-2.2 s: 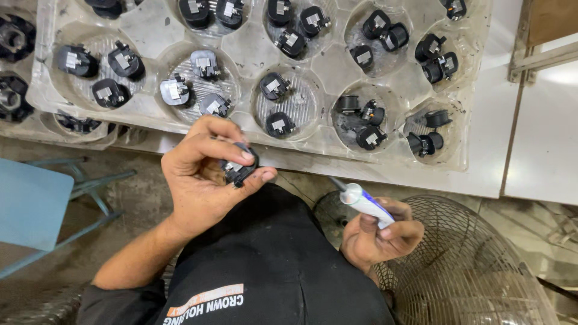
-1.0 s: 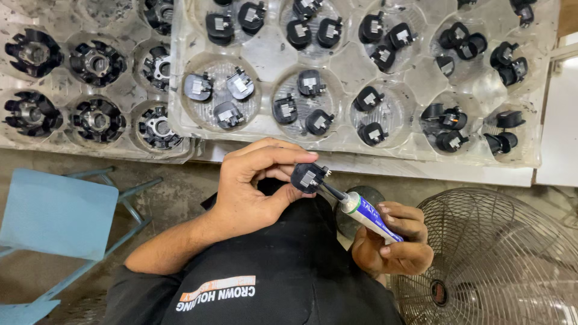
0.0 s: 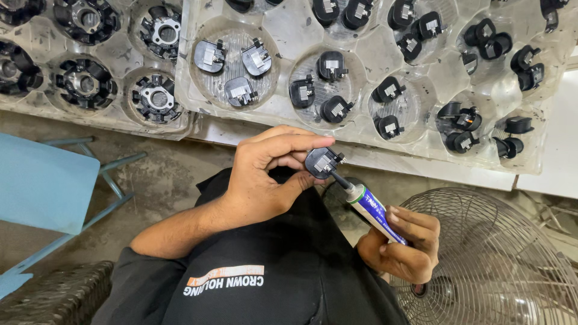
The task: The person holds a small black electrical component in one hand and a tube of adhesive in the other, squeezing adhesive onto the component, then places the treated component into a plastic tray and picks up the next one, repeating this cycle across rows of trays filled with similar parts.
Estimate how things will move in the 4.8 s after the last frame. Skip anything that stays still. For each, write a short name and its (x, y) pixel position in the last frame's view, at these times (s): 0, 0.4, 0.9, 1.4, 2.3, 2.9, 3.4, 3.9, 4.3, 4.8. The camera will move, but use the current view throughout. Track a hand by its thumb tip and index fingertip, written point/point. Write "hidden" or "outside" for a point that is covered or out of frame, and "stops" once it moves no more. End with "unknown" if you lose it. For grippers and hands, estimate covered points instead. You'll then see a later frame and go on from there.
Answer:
white and blue adhesive tube: (372, 210) (374, 210) (373, 210) (377, 210) (399, 210) (518, 221) (522, 202) (504, 210) (441, 203) (384, 200)
small black electrical component: (322, 162) (323, 160) (323, 159) (329, 173) (336, 175) (427, 113) (412, 113) stops
small black electrical component: (401, 14) (401, 14) (401, 14) (401, 14) (401, 14) hidden hidden hidden (375, 156) (328, 151)
left hand: (315, 175)/(329, 141) (319, 176)/(332, 139) (318, 172)/(329, 138) (324, 188)/(336, 153) (334, 188)/(349, 152) (430, 126)/(432, 97) (443, 47)/(464, 31) unknown
right hand: (378, 210)/(391, 240) (379, 210)/(393, 239) (380, 215)/(391, 240) (380, 212)/(395, 241) (406, 210)/(418, 238) (519, 230)/(514, 252) (526, 211)/(524, 232) (506, 222)/(506, 240) (454, 207)/(465, 228) (386, 217)/(410, 227)

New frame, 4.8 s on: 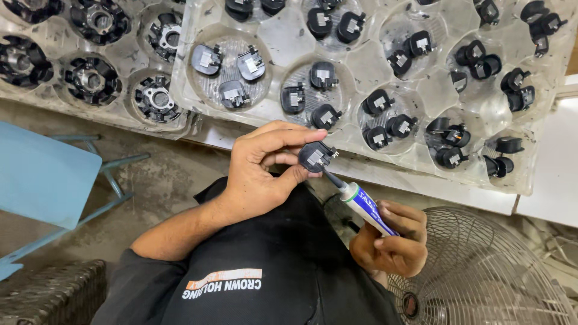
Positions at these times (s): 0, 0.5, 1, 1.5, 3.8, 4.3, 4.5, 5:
white and blue adhesive tube: (365, 207) (355, 202) (356, 203) (364, 207) (458, 189) (476, 198) (469, 201) (420, 215)
small black electrical component: (315, 156) (305, 157) (304, 154) (310, 163) hidden hidden (395, 28) (395, 28)
small black electrical component: (399, 62) (399, 62) (399, 62) (399, 62) hidden (439, 67) (401, 118) (360, 167)
left hand: (307, 166)/(320, 134) (296, 170)/(310, 137) (301, 169)/(309, 132) (307, 179)/(313, 142) (411, 57)/(417, 38) (447, 90)/(461, 54) (420, 134)/(444, 110) (369, 171)/(377, 146)
right hand: (365, 223)/(389, 235) (371, 204)/(375, 234) (367, 203)/(374, 233) (374, 211)/(382, 240) (458, 192)/(468, 216) (479, 207)/(483, 228) (472, 215)/(478, 227) (419, 218)/(451, 237)

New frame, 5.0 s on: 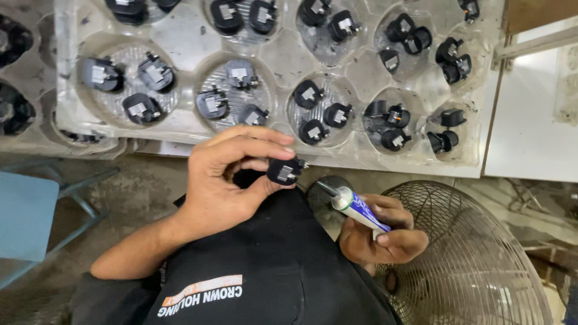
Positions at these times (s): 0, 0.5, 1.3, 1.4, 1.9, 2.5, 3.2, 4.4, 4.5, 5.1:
white and blue adhesive tube: (358, 209) (324, 215) (307, 225) (305, 227) (299, 230) (300, 236) (289, 229) (382, 236) (389, 233) (444, 217)
small black electrical component: (284, 171) (257, 176) (237, 186) (234, 187) (227, 188) (235, 206) (229, 204) (311, 89) (323, 67) (326, 36)
left hand: (286, 176)/(286, 150) (248, 185)/(256, 154) (229, 200)/(236, 166) (227, 200)/(233, 166) (225, 202)/(228, 169) (226, 226)/(240, 186) (215, 220)/(239, 185) (304, 110)/(308, 72) (321, 89)/(320, 50) (339, 67)/(307, 49)
right hand: (357, 212)/(388, 228) (332, 223)/(346, 241) (317, 228)/(328, 255) (312, 235)/(324, 258) (306, 231)/(318, 260) (304, 241)/(323, 265) (301, 226)/(308, 261) (387, 242)/(396, 265) (394, 241)/(403, 262) (444, 222)/(454, 241)

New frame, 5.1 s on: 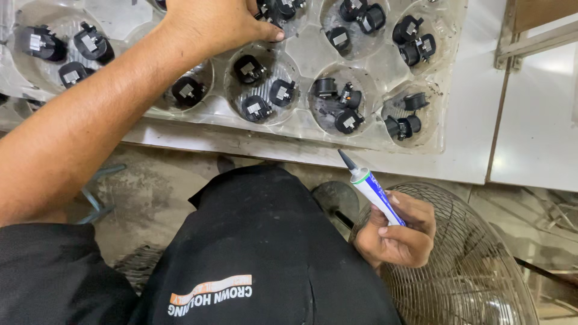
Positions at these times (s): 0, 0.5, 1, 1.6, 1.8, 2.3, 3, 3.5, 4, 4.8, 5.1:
white and blue adhesive tube: (377, 195) (392, 195) (399, 200) (369, 196) (349, 188) (338, 186) (333, 185) (332, 189) (335, 193) (337, 185) (409, 204)
small black electrical component: (266, 11) (265, 25) stops
small black electrical component: (350, 97) hidden hidden (297, 142) (288, 145) (279, 139) (274, 138) (274, 144) (287, 161) (277, 154) (312, 96)
left hand: (279, 42)/(248, 25) (356, 98)/(367, 89) (344, 108)/(356, 94) (301, 157)/(289, 119) (279, 149)/(285, 122) (263, 147)/(273, 116) (259, 150)/(266, 115) (264, 158)/(268, 121) (273, 180)/(286, 142) (262, 165)/(282, 134) (297, 111)/(308, 77)
right hand: (375, 200)/(387, 222) (393, 199)/(405, 223) (399, 207)/(409, 230) (371, 202)/(391, 221) (345, 200)/(366, 219) (348, 188)/(359, 213) (339, 182)/(354, 212) (334, 194)/(354, 219) (344, 193)/(355, 224) (340, 197)/(360, 217) (409, 209)/(426, 240)

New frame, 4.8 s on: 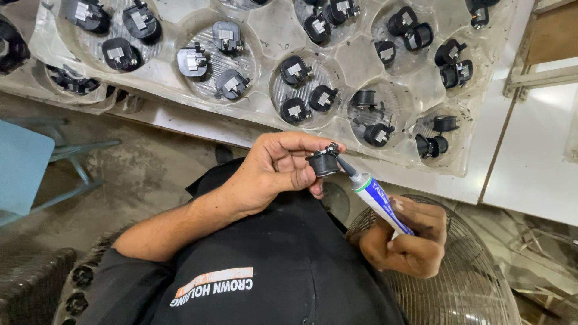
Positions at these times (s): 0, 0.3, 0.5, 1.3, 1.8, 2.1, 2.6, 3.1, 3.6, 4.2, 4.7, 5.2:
white and blue adhesive tube: (378, 200) (447, 228) (467, 238) (447, 210) (441, 211) (395, 194) (369, 200) (363, 198) (363, 197) (360, 198) (367, 204) (366, 202)
small black electrical component: (324, 162) (368, 111) (399, 98) (391, 106) (386, 110) stops
small black electrical component: (363, 98) hidden hidden hidden (365, 137) (339, 146) (319, 145) (317, 144) (315, 136) (315, 141) (321, 164) (318, 163)
left hand: (316, 174)/(336, 145) (356, 125)/(378, 95) (394, 111)/(400, 84) (378, 109)/(385, 102) (372, 148)/(390, 124) (340, 153)/(347, 116) (312, 156)/(325, 118) (309, 159)/(324, 121) (310, 152)/(322, 114) (317, 159)/(322, 119) (317, 179)/(328, 145) (309, 172)/(326, 149)
right hand: (382, 213)/(398, 235) (450, 234)/(458, 263) (471, 248)/(469, 271) (446, 221)/(452, 242) (446, 215)/(455, 239) (398, 197)/(415, 221) (380, 202)/(390, 231) (379, 204)/(379, 230) (381, 201)/(378, 228) (374, 200)/(378, 226) (380, 205)/(382, 234) (379, 203)/(380, 232)

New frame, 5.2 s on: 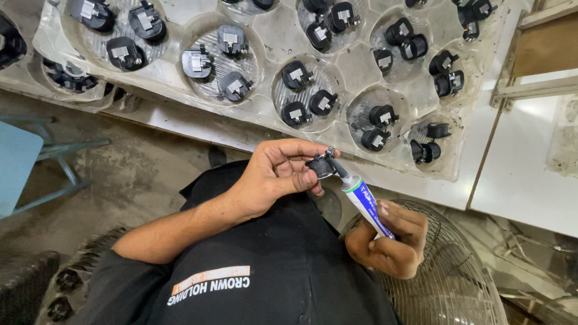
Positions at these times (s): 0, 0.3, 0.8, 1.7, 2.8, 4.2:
white and blue adhesive tube: (365, 204) (368, 203) (426, 236) (390, 249) (441, 238) (349, 206)
small black electrical component: (321, 165) (319, 164) (374, 117) hidden (360, 111) (360, 111)
small black electrical component: (375, 139) (375, 139) (375, 139) (375, 139) (386, 181) (304, 172)
left hand: (311, 174)/(328, 152) (313, 175)/(330, 149) (365, 128)/(385, 105) (354, 101)/(366, 95) (381, 200)/(406, 185) (304, 182)/(312, 154)
right hand: (378, 205)/(378, 233) (376, 216)/(385, 238) (430, 242)/(431, 270) (389, 261)/(386, 281) (445, 248)/(448, 264) (361, 207)/(367, 224)

